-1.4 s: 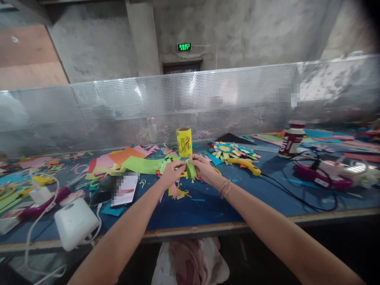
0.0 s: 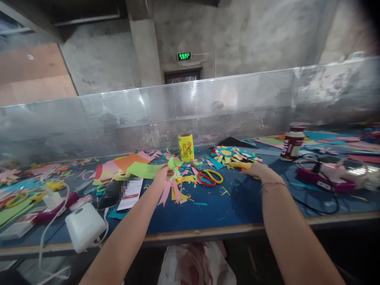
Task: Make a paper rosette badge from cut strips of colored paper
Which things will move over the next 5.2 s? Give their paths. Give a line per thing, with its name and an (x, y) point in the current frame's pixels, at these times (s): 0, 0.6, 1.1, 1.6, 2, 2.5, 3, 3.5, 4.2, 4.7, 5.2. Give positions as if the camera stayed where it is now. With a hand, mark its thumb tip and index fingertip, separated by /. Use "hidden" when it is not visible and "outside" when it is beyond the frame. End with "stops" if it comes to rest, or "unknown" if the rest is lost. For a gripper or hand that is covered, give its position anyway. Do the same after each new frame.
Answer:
yellow hot glue gun: hidden hidden (205, 153) (202, 155) (202, 155) (205, 154) (235, 167) (243, 171) stops
paper rosette with pink tails: (175, 177) (175, 177) (175, 177) (175, 177) (175, 177) (175, 177) (175, 177) (175, 177) (175, 171) (175, 167) (175, 167)
green paper strip: (172, 163) (175, 164) (182, 168) (182, 169) (182, 168) (176, 164) (175, 164) (169, 159) (192, 159) (192, 155) (191, 158)
left hand: (172, 165)/(170, 164) (176, 167)/(177, 165) (182, 171)/(184, 169) (182, 170)/(184, 170) (182, 171)/(184, 169) (178, 165)/(177, 165) (176, 166)/(174, 164) (171, 163)/(171, 162) unknown

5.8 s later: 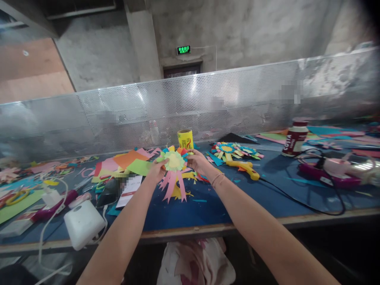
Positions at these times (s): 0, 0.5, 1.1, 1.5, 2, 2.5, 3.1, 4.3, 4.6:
paper rosette with pink tails: (175, 164) (175, 163) (175, 162) (175, 162) (176, 161) (176, 162) (176, 161) (176, 150) (174, 152)
right hand: (186, 158)/(188, 151) (188, 158)/(188, 151) (188, 157)/(187, 152) (189, 156)/(187, 152) (187, 157)/(187, 152) (188, 155)/(189, 155) (182, 157)/(184, 148) (180, 163)/(173, 163) (178, 165)/(170, 164)

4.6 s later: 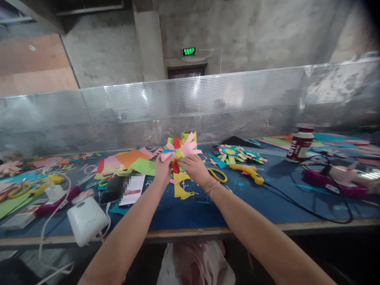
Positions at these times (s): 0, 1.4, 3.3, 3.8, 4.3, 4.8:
yellow hot glue gun: (248, 171) (248, 171) (250, 130) (208, 153) stops
paper rosette with pink tails: (179, 152) (180, 154) (186, 162) stops
left hand: (175, 155)/(171, 154) (175, 157)/(172, 156) (182, 159)/(178, 156) (185, 163)/(182, 157) stops
right hand: (182, 165)/(174, 164) (182, 167)/(177, 166) (238, 140)/(244, 137) (209, 160)/(215, 159) (210, 160)/(215, 157) (212, 159)/(216, 157)

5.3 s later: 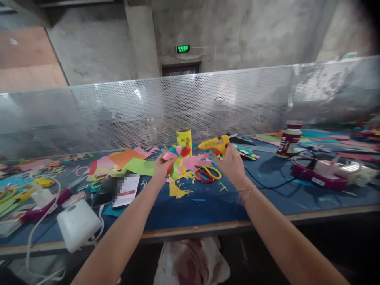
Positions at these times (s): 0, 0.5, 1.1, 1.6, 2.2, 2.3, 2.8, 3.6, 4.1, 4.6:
yellow hot glue gun: (216, 144) (263, 160) (271, 164) stops
paper rosette with pink tails: (180, 159) (176, 158) (174, 156) (175, 157) (174, 157) (174, 157) (175, 157) (163, 154) (171, 156) (169, 155)
right hand: (214, 153)/(223, 147) (262, 164)/(270, 161) (173, 163)/(169, 157) (174, 169)/(171, 156) (174, 169)/(171, 157) (174, 169)/(171, 157) (175, 170)/(171, 156) (199, 154)/(198, 148) (186, 156)/(186, 158) (202, 149)/(201, 151)

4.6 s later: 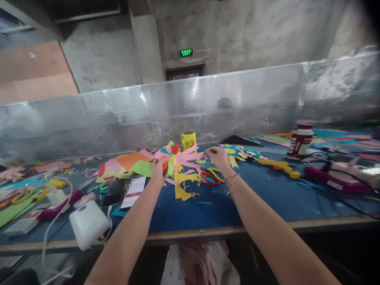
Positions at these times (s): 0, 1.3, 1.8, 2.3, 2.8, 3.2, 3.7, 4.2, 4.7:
left hand: (167, 158)/(163, 158) (178, 160)/(173, 159) (176, 159)/(170, 160) (177, 159)/(171, 160) (177, 160)/(172, 161) (177, 159)/(171, 160) (174, 158)/(170, 157) stops
right hand: (207, 152)/(206, 153) (186, 164)/(185, 164) (189, 159)/(188, 160) (188, 163)/(187, 163) (189, 163)/(187, 163) (189, 160)/(187, 161) (189, 162)/(186, 165) (190, 161)/(188, 164) (200, 153)/(199, 155)

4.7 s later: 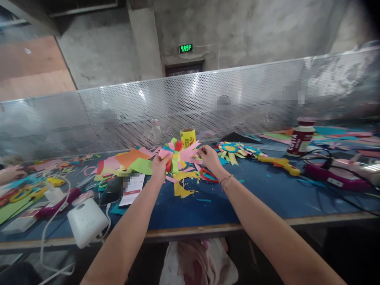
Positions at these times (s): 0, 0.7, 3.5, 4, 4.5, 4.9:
paper rosette with pink tails: (177, 154) (179, 157) (181, 168) (182, 180) (181, 170) (182, 167)
left hand: (172, 154)/(168, 152) (175, 156)/(171, 153) (174, 160)/(172, 157) (178, 159)/(179, 159) (173, 153)/(180, 157) (176, 157)/(174, 154)
right hand: (199, 151)/(199, 153) (191, 154)/(193, 155) (193, 158)/(190, 160) (184, 173)/(181, 166) (185, 162)/(187, 152) (187, 160)/(193, 150)

